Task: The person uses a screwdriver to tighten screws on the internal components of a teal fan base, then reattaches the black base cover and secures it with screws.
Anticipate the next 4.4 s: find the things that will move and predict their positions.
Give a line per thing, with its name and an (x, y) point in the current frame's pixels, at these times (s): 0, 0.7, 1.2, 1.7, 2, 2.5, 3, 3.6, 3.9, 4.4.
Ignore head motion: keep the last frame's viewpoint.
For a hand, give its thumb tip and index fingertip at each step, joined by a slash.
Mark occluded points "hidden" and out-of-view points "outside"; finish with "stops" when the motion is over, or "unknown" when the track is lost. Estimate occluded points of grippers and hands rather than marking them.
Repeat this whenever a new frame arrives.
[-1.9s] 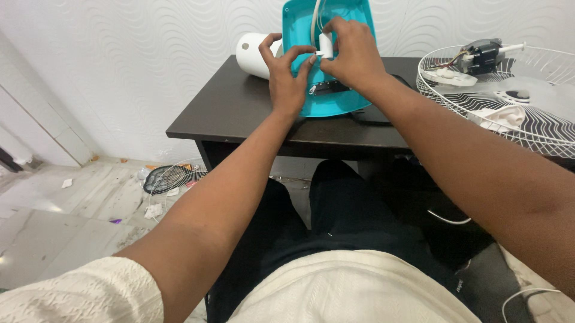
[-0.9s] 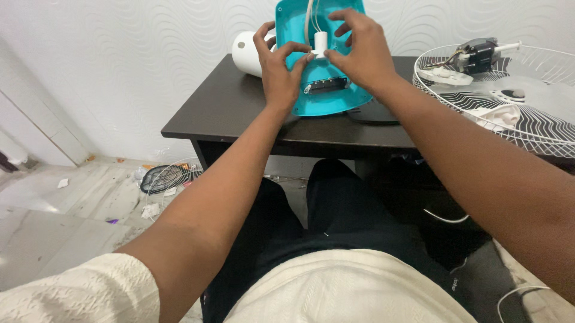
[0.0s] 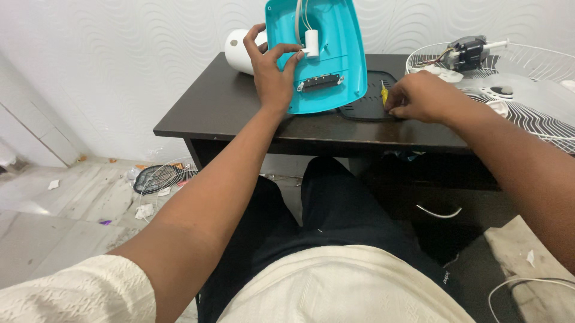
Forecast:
teal fan base: (318, 59) (315, 63) (311, 68) (315, 69) (317, 69) (317, 67) (318, 68) (315, 67) stops
left hand: (304, 54)/(300, 55) (303, 56)/(299, 55) (303, 57)/(298, 56) (308, 58)/(304, 56) (312, 61)/(307, 58) (314, 63)/(309, 60) (313, 63)/(309, 58) (314, 64)/(310, 59) (313, 62)/(308, 58) (309, 57)/(307, 56)
right hand: (394, 114)/(389, 108) (342, 59)/(341, 50) (302, 52)/(306, 43) (311, 54)/(314, 46) (315, 56)/(316, 51) (317, 57)/(318, 51) (315, 57)/(319, 50) (316, 58)/(324, 53) (318, 59)/(318, 37) (311, 62)/(312, 33)

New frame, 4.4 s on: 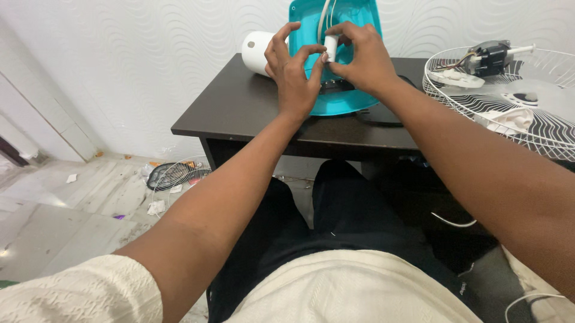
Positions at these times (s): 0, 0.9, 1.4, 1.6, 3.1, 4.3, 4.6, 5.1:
teal fan base: (331, 72) (331, 65) (332, 65) (331, 65) (327, 67) (333, 60) (331, 58) (330, 63)
yellow screwdriver: hidden hidden hidden hidden hidden (398, 96) (403, 33) (334, 52)
left hand: (326, 58)/(324, 57) (329, 62)/(319, 63) (326, 60)/(318, 64) (324, 60)/(318, 63) (320, 59)/(315, 57) (319, 57)/(313, 57) stops
right hand: (328, 63)/(330, 34) (339, 54)/(336, 32) (338, 53)/(333, 33) (337, 54)/(331, 31) (335, 57)/(325, 28) (401, 104)/(413, 93) (419, 32)/(416, 30) (339, 57)/(342, 44)

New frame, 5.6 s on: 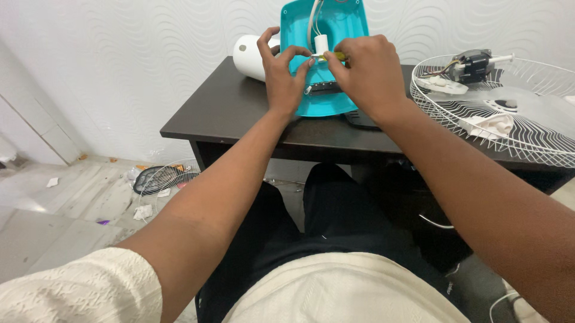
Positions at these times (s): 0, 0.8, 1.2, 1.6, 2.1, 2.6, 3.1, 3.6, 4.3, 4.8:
yellow screwdriver: (334, 57) (329, 55) (320, 58) (319, 57) (318, 57) (318, 56) (329, 53) stops
right hand: (327, 54)/(336, 55) (330, 64)/(339, 44) (324, 52)/(340, 51) (321, 54)/(342, 52) (324, 51)/(343, 52) (325, 53)/(343, 53) (324, 63)/(339, 47) (326, 63)/(341, 45) (324, 53)/(332, 45) (328, 60)/(333, 50)

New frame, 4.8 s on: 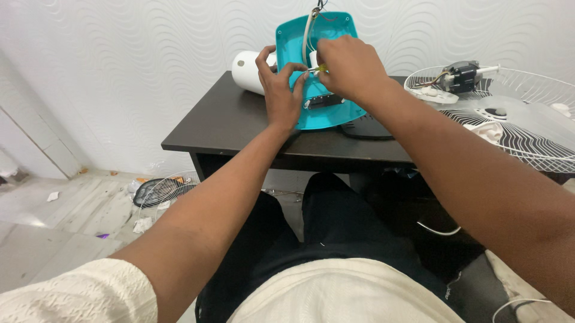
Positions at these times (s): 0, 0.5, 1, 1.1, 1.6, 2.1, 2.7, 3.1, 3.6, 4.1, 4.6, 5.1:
yellow screwdriver: (322, 68) (324, 71) (311, 70) (312, 71) (320, 61) (311, 66) (310, 69) (311, 70) (314, 71) (363, 85) (386, 108) (381, 124)
left hand: (309, 76)/(304, 72) (309, 75)/(305, 72) (309, 76)/(305, 73) (309, 76)/(305, 73) (308, 76)/(305, 72) (308, 76)/(304, 72) (307, 78)/(303, 73) (308, 77)/(303, 73) (309, 78)/(305, 74) (306, 78)/(305, 70) (297, 71)/(295, 59) (306, 96)/(294, 62)
right hand: (322, 74)/(327, 65) (322, 84)/(328, 64) (317, 72)/(327, 68) (319, 68)/(329, 65) (323, 67)/(321, 58) (318, 71)/(324, 66) (319, 65)/(324, 60) (318, 63)/(325, 58) (319, 64)/(330, 64) (367, 88)/(366, 93) (378, 111)/(386, 106) (369, 125)/(384, 132)

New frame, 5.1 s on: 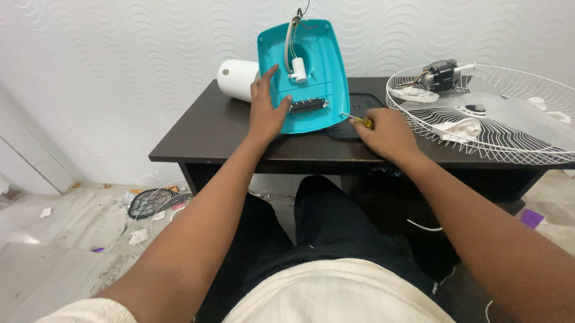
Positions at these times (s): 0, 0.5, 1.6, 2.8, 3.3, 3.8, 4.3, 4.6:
teal fan base: (304, 79) (304, 77) (293, 74) (314, 128) stops
yellow screwdriver: (365, 121) (372, 136) (416, 64) (368, 96) (383, 91) (372, 95) stops
black base cover: (359, 111) (357, 114) (379, 84) (318, 72) (316, 73) stops
left hand: (289, 98)/(275, 65) (300, 117)/(274, 64) (259, 75)/(257, 66) (291, 88)/(286, 85) (284, 90)/(276, 85) (281, 91)/(273, 89) (281, 93)/(273, 89) (281, 92)/(269, 85)
right hand: (353, 124)/(369, 130) (355, 145)/(364, 132) (426, 41)/(425, 47) (349, 91)/(350, 95) (358, 92)/(362, 83) (354, 97)/(356, 78) (353, 102)/(356, 88) (353, 102)/(356, 91)

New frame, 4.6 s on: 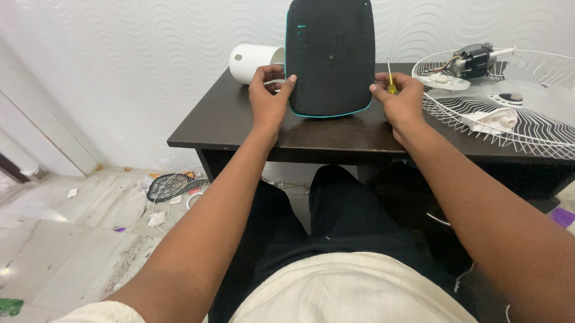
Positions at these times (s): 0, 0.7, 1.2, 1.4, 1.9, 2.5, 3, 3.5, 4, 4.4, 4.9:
teal fan base: (329, 117) (331, 118) (332, 118) (330, 117) (292, 113) (371, 108) (379, 98) (298, 108) (284, 46) (294, 57) (294, 50)
yellow screwdriver: (392, 85) (388, 86) (383, 81) (391, 59) (392, 44) (395, 42) (386, 38) (393, 41) (384, 89) (388, 88) (389, 85)
left hand: (295, 79)/(283, 71) (302, 84)/(287, 71) (298, 86)/(288, 71) (299, 62)/(277, 31) (296, 22)/(292, 3) (315, 29)/(295, 5) (290, 22)/(289, 0) (294, 17)/(287, 9) (295, 41)/(287, 43) (326, 85)/(306, 62) (295, 58)/(305, 63)
right hand: (371, 89)/(375, 78) (371, 87)/(376, 77) (372, 86)/(369, 78) (378, 60)/(382, 49) (372, 43)/(378, 40) (371, 41)/(377, 41) (372, 31)/(370, 33) (378, 33)/(374, 39) (368, 102)/(368, 75) (369, 95)/(371, 90) (375, 97)/(377, 86)

